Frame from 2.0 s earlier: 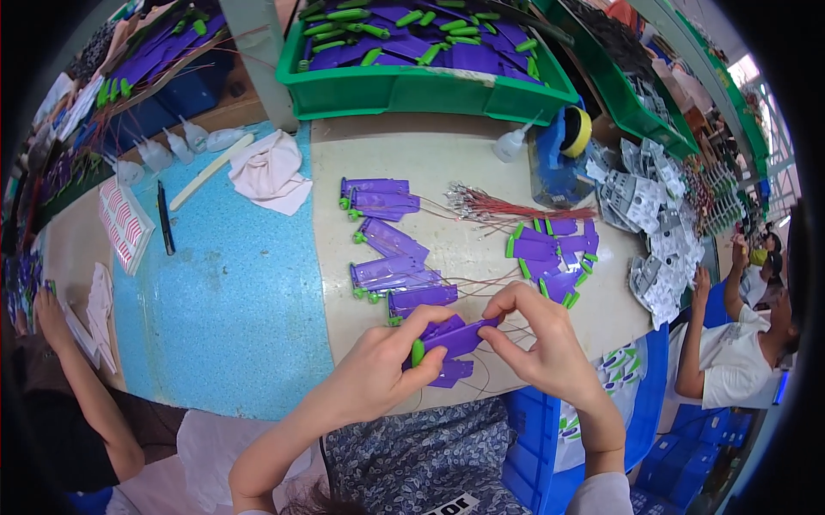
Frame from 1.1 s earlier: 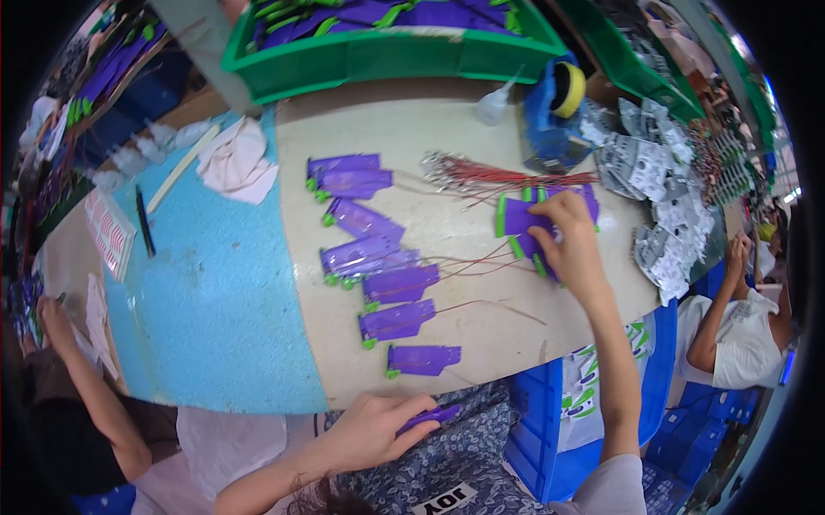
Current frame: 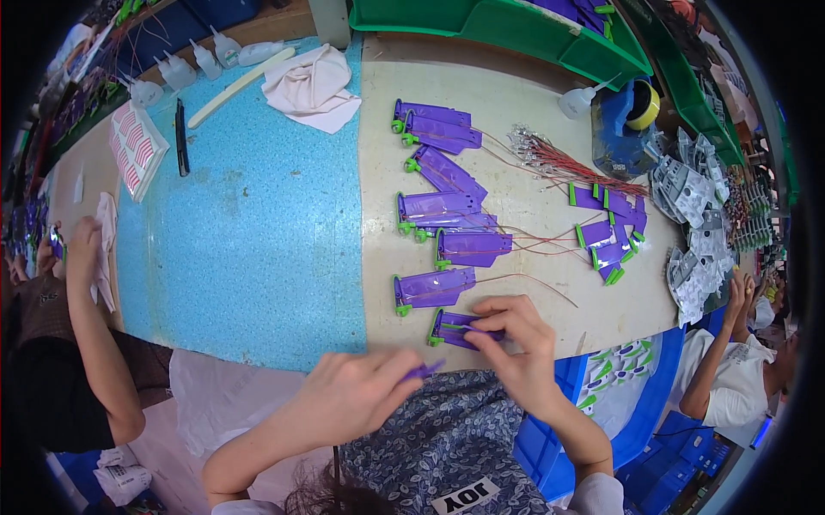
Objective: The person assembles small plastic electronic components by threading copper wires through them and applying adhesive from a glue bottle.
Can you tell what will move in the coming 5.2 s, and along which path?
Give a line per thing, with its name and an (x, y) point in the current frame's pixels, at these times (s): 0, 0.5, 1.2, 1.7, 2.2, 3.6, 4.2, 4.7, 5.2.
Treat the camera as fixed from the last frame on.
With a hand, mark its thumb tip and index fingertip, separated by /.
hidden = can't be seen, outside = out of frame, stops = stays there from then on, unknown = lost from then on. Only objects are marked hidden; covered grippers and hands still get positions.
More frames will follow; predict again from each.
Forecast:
stack of purple wings with green tips: (415, 373) (377, 378) (476, 341) (467, 371) (469, 390) (384, 363) (460, 330) (467, 366) (399, 300)
purple wing half with wire: (462, 331) (453, 333) (499, 343) (498, 352) (513, 365) hidden hidden hidden hidden
purple wing half with wire: (434, 288) (434, 288) (434, 288) (434, 288) (434, 288) (459, 318) (500, 336) (497, 340) hidden
purple wing half with wire: (474, 247) (474, 247) (474, 247) (474, 247) (474, 247) (474, 247) (474, 247) (474, 247) (473, 264)
purple wing cover with green tip: (467, 324) (451, 326) (496, 340) (491, 350) (505, 364) hidden hidden hidden hidden
purple wing cover with green tip: (594, 234) (594, 234) (594, 234) (594, 234) (594, 234) (454, 313) (500, 335) (501, 339) hidden
left hand: (414, 388)/(406, 370) (412, 385)/(402, 379) (496, 359)/(487, 322) (499, 354)/(496, 356) (503, 361)/(502, 374) (406, 370)/(413, 349) (486, 349)/(480, 311) (505, 343)/(503, 349) (440, 310)/(439, 290)
right hand: (471, 340)/(477, 324) (465, 328)/(467, 307) (493, 351)/(514, 324) (549, 359)/(556, 343) (563, 347)/(568, 340) (451, 319)/(460, 298) (515, 339)/(526, 314) (552, 350)/(561, 342) (601, 280)/(603, 258)

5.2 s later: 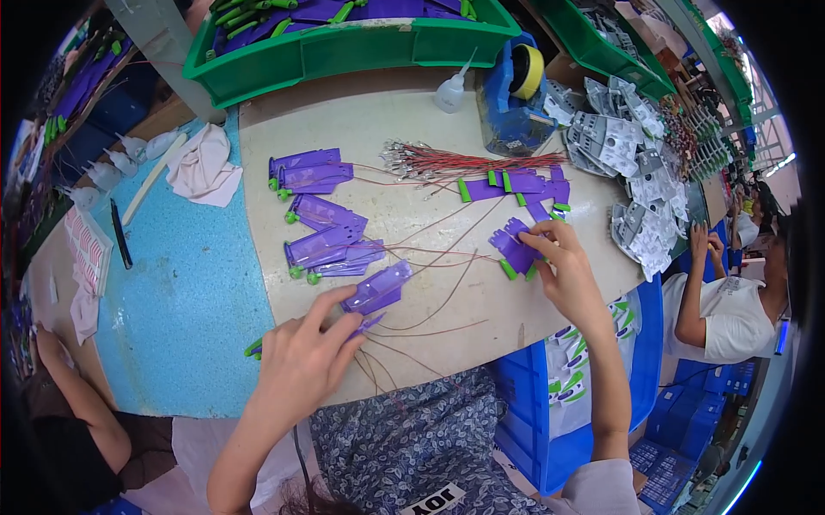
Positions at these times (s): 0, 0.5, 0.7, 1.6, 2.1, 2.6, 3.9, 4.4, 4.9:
stack of purple wings with green tips: (316, 337) (322, 372) (314, 371) (352, 367) (296, 333) (304, 366) (295, 350) (305, 345) (345, 364)
purple wing half with wire: (378, 288) (381, 298) (382, 298) (399, 357) (309, 316) hidden hidden hidden hidden
purple wing half with wire: (348, 259) (348, 259) (348, 259) (348, 259) (348, 259) (348, 259) (375, 310) (370, 322) (353, 334)
purple wing cover with green tip: (522, 237) (378, 296) (376, 296) (397, 357) (308, 317) hidden hidden hidden hidden
purple wing cover with green tip: hidden (514, 256) (514, 256) (514, 256) (514, 256) (518, 256) (377, 305) (373, 320) (354, 332)
left hand: (357, 338)/(350, 320) (353, 380)/(358, 360) (353, 373)/(357, 352) (405, 369)/(400, 332) (334, 324)/(328, 315) (356, 371)/(350, 352) (332, 331)/(325, 310) (360, 333)/(346, 303) (370, 333)/(383, 339)
right hand: (536, 264)/(530, 241) (386, 289)/(377, 278) (384, 306)/(374, 288) (429, 348)/(428, 323) (397, 318)/(394, 295) (522, 267)/(527, 251) (378, 324)/(379, 297) (401, 330)/(406, 301) (438, 305)/(439, 288)

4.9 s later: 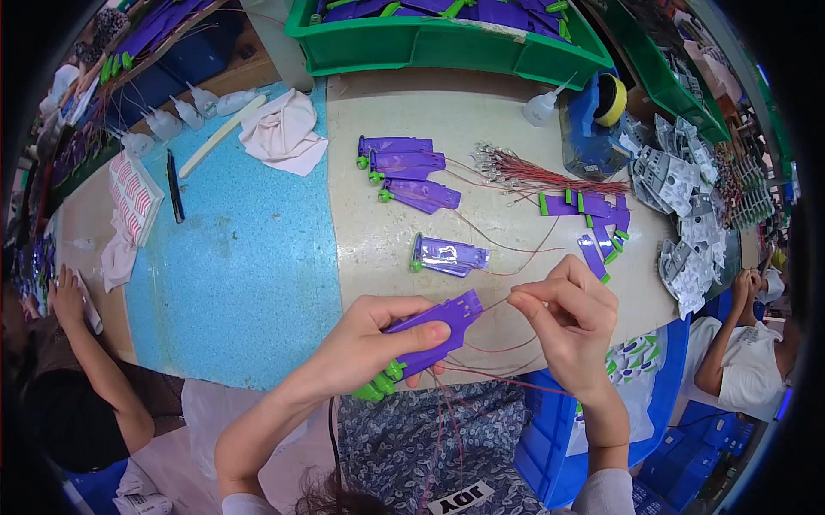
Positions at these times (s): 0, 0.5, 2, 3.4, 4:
stack of purple wings with green tips: (415, 354) (356, 274) (315, 315) (378, 335) (356, 278)
purple wing half with wire: (450, 256) (453, 256) (459, 276) (417, 304) hidden
purple wing half with wire: (423, 194) (423, 194) hidden hidden (464, 268)
purple wing cover with green tip: (593, 257) (591, 255) (454, 274) (417, 303) hidden
left hand: (450, 326)/(454, 334) (425, 296)/(420, 279) (401, 315)/(395, 293) (430, 305)/(435, 320) (434, 300)/(430, 283)
right hand: (512, 308)/(518, 292) (592, 267)/(602, 256) (446, 294)/(458, 271) (446, 343)/(444, 339) (559, 241)/(563, 215)

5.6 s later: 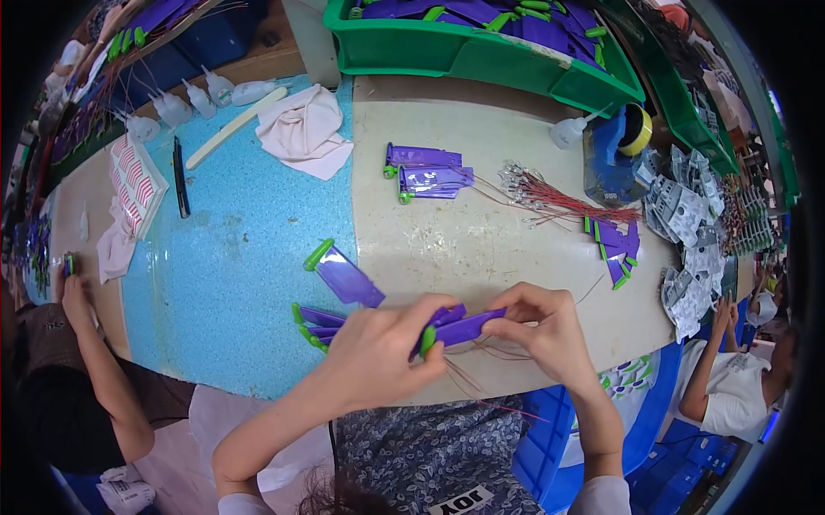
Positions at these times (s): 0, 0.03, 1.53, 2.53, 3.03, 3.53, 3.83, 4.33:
stack of purple wings with green tips: (361, 327) (363, 329) (356, 290) (352, 334) (371, 329) (365, 338) (371, 335) (404, 350)
purple wing half with wire: (436, 180) (436, 180) (475, 275) (459, 285) (475, 325) (468, 329) (456, 337) (439, 319)
purple wing cover with green tip: (608, 233) (608, 233) (613, 236) (460, 284) (473, 332) (463, 335) (462, 342) (458, 326)
left hand: (450, 340)/(445, 306) (453, 343)/(450, 311) (434, 322)/(429, 301) (421, 344)/(417, 333) (467, 341)/(460, 306) (453, 341)/(442, 303) (456, 348)/(460, 317) (452, 323)/(450, 333)
right hand: (481, 329)/(484, 312) (480, 329)/(483, 314) (619, 248)/(623, 233) (462, 287)/(460, 261) (460, 339)/(480, 310) (477, 337)/(483, 321) (478, 336)/(485, 312) (529, 293)/(535, 291)

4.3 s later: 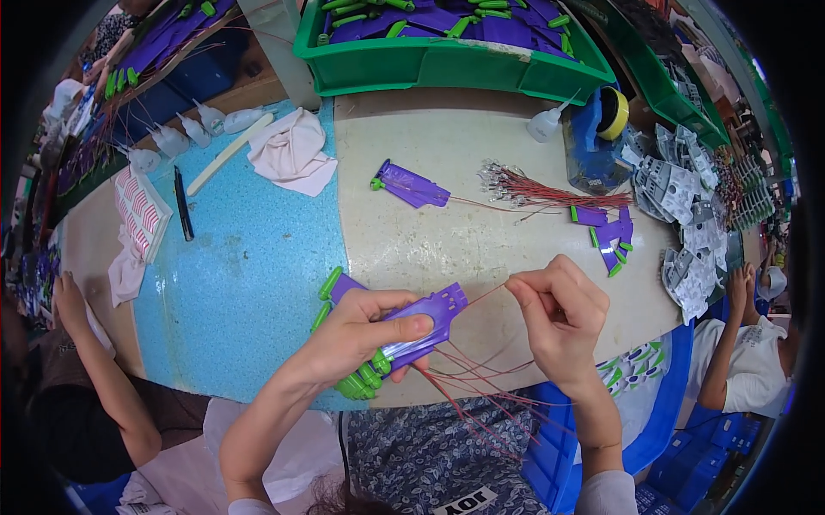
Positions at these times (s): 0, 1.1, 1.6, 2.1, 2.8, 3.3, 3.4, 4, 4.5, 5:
stack of purple wings with green tips: (387, 345) (347, 324) (350, 350) (353, 344) (378, 293) stops
purple wing half with wire: (412, 185) (454, 296) (447, 297) (468, 312) (466, 352) stops
purple wing cover with green tip: (606, 234) (591, 225) (513, 283) (465, 309) (494, 332) (495, 352) (494, 354) (484, 357) (510, 368) (467, 405)
left hand: (434, 318)/(437, 330) (408, 349)/(403, 334) (420, 373)/(425, 351) (429, 368)/(431, 349) (480, 346)/(483, 323) (498, 349)/(506, 339) (497, 347)/(505, 343) (491, 359)/(488, 342) (512, 366)/(504, 347) (466, 413)/(463, 402)
right hand: (512, 284)/(517, 282) (588, 248)/(585, 228) (516, 283)/(509, 267) (462, 309)/(463, 289) (510, 334)/(523, 315) (561, 328)/(568, 320) (562, 329)/(569, 319) (513, 353)/(515, 321) (516, 356)/(517, 338) (492, 396)/(491, 380)

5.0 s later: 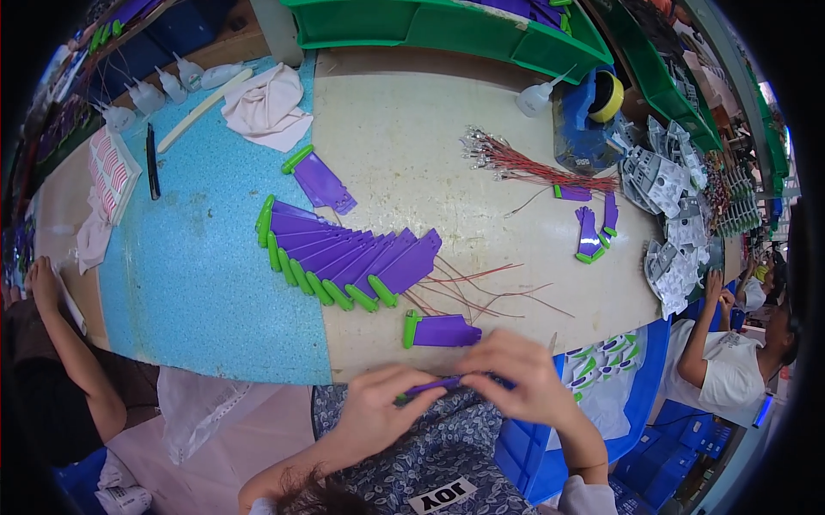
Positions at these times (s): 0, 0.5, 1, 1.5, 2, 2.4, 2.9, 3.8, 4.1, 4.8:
stack of purple wings with green tips: (348, 261) (348, 261) (348, 260) (358, 298) (394, 287) (379, 297) (407, 284) (395, 278) (394, 277) (384, 260)
purple wing cover with green tip: (441, 385) (450, 329) (423, 249) hidden hidden hidden hidden hidden hidden hidden
left hand: (438, 394)/(434, 383) (431, 354)/(431, 324) (305, 298)/(292, 215) (352, 329)/(342, 275) (380, 320)/(374, 268) (358, 305)/(356, 261) (347, 315)/(361, 269) (388, 308)/(359, 270) (386, 311)/(358, 267) (398, 285)/(385, 251)
right hand: (466, 378)/(466, 360) (465, 338)/(454, 314) (433, 261)/(412, 213) (423, 314)/(389, 265) (456, 306)/(423, 251) (451, 302)/(382, 266) (470, 304)/(405, 251) (446, 291)/(428, 242) (446, 289)/(427, 242) (430, 239)/(422, 225)

